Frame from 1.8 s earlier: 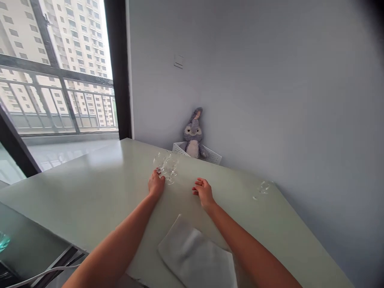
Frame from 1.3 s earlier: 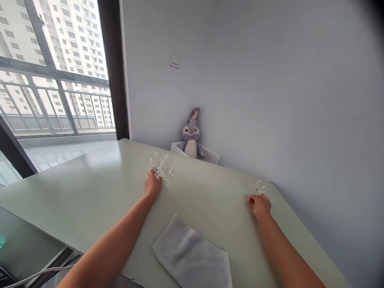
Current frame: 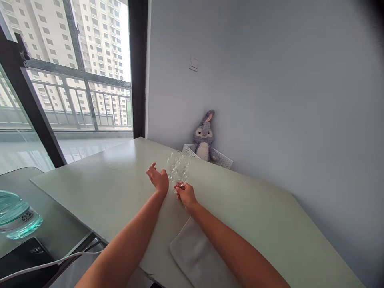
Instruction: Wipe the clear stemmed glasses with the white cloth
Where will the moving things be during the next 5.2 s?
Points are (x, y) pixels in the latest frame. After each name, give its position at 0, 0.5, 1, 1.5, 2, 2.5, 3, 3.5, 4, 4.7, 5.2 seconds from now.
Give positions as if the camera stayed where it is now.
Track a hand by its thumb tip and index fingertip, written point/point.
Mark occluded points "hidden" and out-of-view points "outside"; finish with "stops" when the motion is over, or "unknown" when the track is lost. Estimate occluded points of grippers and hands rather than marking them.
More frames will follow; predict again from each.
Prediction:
white cloth: (191, 254) (191, 254) (218, 266) (218, 194) (251, 195) (309, 247) (259, 248) (226, 243) (231, 250) (234, 230) (234, 224)
clear stemmed glass: (179, 181) (173, 178) (173, 178) (173, 178) (173, 178) (173, 178) (173, 178) (172, 175) (173, 173) (212, 195) (214, 200)
left hand: (161, 172)/(156, 164) (157, 169)/(153, 165) (156, 167)/(152, 162) (156, 169)/(151, 165) (155, 172)/(150, 169) (156, 173)/(150, 170) (158, 175)/(152, 173) (166, 180)/(168, 182) (167, 174)/(172, 176) (214, 192)/(211, 190) (218, 205)/(219, 197)
right hand: (176, 188)/(176, 184) (194, 203)/(189, 201) (200, 244)/(194, 228) (211, 185)/(208, 181) (249, 188)/(246, 187) (304, 237)/(300, 232) (246, 233)/(243, 220) (211, 223)/(206, 213) (212, 229)/(204, 227) (220, 213)/(218, 201) (226, 212)/(219, 215)

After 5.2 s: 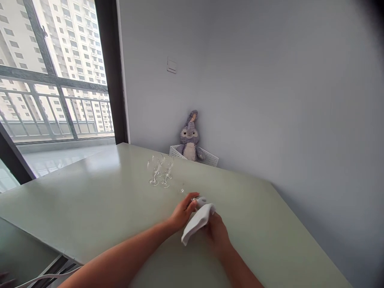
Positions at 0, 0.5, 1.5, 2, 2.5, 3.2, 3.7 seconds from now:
white cloth: (198, 221) (211, 224) (206, 228) (209, 236) (208, 234) (206, 232) (210, 223)
clear stemmed glass: (194, 199) (199, 207) (201, 207) (202, 212) (201, 212) (199, 209) (204, 209)
left hand: (198, 204)/(199, 196) (202, 209)/(206, 201) (201, 214)/(202, 201) (200, 221)/(196, 221) (202, 219)/(198, 218) (200, 218)/(197, 205) (201, 217)/(200, 210)
right hand: (205, 210)/(199, 213) (217, 213)/(205, 216) (209, 218)/(210, 224) (211, 226)/(216, 234) (210, 225)/(217, 233) (206, 224)/(201, 220) (213, 220)/(213, 226)

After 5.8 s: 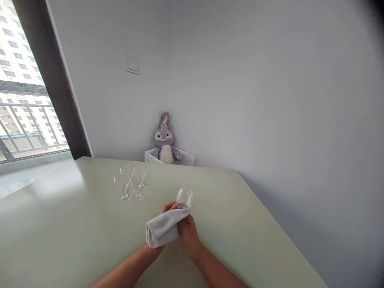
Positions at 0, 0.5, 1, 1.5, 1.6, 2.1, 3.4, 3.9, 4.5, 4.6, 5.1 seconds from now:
white cloth: (166, 226) (168, 231) (166, 223) (166, 223) (166, 223) (166, 222) (191, 211) (197, 223) (177, 224) (181, 228) (181, 223)
clear stemmed glass: (184, 202) (164, 207) (141, 189) (215, 187) (220, 184) stops
clear stemmed glass: (139, 186) (139, 186) (139, 186) (139, 186) (139, 186) (139, 186) (138, 186) (172, 200) (175, 205) (174, 203) (177, 206)
left hand: (176, 213)/(177, 204) (166, 206)/(166, 197) (153, 189)/(143, 178) (179, 208)/(177, 194) (177, 211)/(178, 201) (174, 212)/(174, 199) (133, 187)/(139, 188) (165, 197)/(166, 195) (177, 209)/(178, 200) (177, 209)/(178, 197) (175, 205)/(179, 194)
right hand: (176, 215)/(173, 217) (176, 227)/(169, 227) (172, 221)/(172, 203) (209, 188)/(208, 189) (216, 185)/(215, 186) (223, 187)/(224, 184) (206, 201)/(208, 196) (205, 200)/(202, 198) (182, 214)/(176, 216) (189, 207)/(179, 210) (189, 209)/(181, 220)

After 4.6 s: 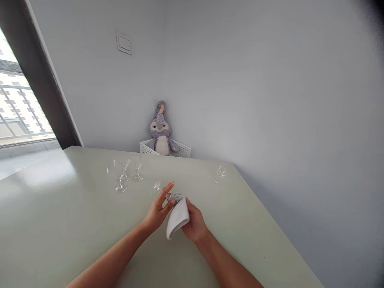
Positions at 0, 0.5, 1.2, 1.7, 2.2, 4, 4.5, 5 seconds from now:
white cloth: (178, 218) (177, 213) (174, 219) (175, 215) (184, 210) (167, 213) (172, 243) (172, 243)
clear stemmed glass: (170, 194) (173, 198) (168, 199) (173, 202) (178, 199) (170, 184) (177, 189) (205, 177)
left hand: (174, 201)/(175, 189) (172, 198)/(176, 186) (174, 198)/(177, 192) (174, 197)/(180, 196) (173, 204)/(175, 196) (162, 193)/(164, 193) (168, 197)/(167, 197) (175, 209)/(176, 197)
right hand: (186, 199)/(175, 201) (187, 201)/(178, 211) (177, 212)/(175, 221) (176, 215)/(177, 221) (189, 199)/(186, 205) (166, 203)/(164, 204) (171, 200)/(171, 192) (199, 179)/(199, 179)

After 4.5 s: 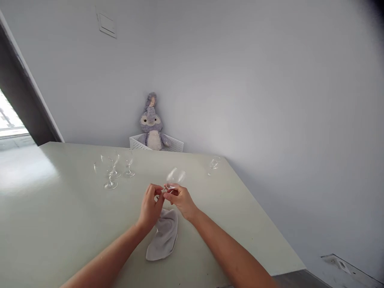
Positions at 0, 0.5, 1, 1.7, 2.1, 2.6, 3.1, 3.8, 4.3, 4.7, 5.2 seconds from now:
white cloth: (163, 235) (163, 235) (163, 235) (163, 235) (163, 235) (165, 239) (169, 217) (184, 185) (192, 182) (200, 196) (175, 197)
clear stemmed glass: (171, 182) (198, 170) (204, 167) stops
clear stemmed glass: (128, 166) (128, 166) (128, 166) (128, 166) (128, 166) (128, 165) (138, 164) (164, 173) (181, 191) (173, 182) (168, 183)
left hand: (162, 191)/(161, 191) (169, 202)/(170, 190) (168, 202)/(170, 192) (167, 204)/(169, 192) (134, 175)/(130, 175) (120, 168)/(127, 167) (132, 163)/(136, 166) (158, 175)/(157, 171) (173, 188)/(176, 185) (167, 182)/(168, 179) (168, 184)/(166, 178)
right hand: (166, 194)/(165, 186) (192, 173)/(192, 173) (200, 169)/(199, 168) (201, 171)/(202, 169) (197, 186)/(196, 184) (158, 221)/(166, 218) (174, 199)/(179, 206) (197, 184)/(196, 180) (205, 181)/(202, 178) (211, 182)/(207, 181) (183, 191)/(181, 196)

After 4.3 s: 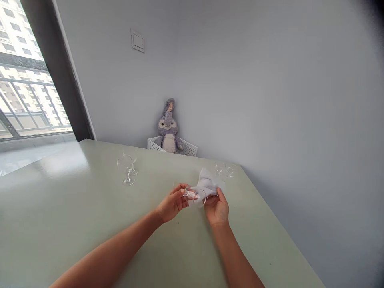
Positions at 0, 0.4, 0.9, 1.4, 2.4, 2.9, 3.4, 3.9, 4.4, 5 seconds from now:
white cloth: (204, 187) (211, 203) (186, 199) (187, 197) (188, 202) (187, 203) (186, 205) (189, 202) (189, 206) (194, 208)
clear stemmed glass: (192, 194) (186, 184) (180, 185) (183, 187) (187, 188) (183, 193) (186, 191) (187, 191) (189, 194) (190, 198)
left hand: (184, 190)/(188, 188) (179, 183)/(180, 181) (181, 186)/(179, 179) (180, 186)/(182, 183) (184, 190)/(188, 181) (183, 186)/(188, 188) (184, 192)/(188, 185) (181, 189)/(184, 185) (182, 196)/(188, 187) (186, 202)/(188, 200)
right hand: (217, 187)/(215, 184) (225, 190)/(220, 188) (195, 195)/(192, 200) (187, 202)/(183, 194) (195, 194)/(190, 199) (180, 210)/(180, 212) (193, 196)/(188, 201) (188, 199)/(186, 204) (192, 195)/(190, 200) (193, 208)/(190, 207)

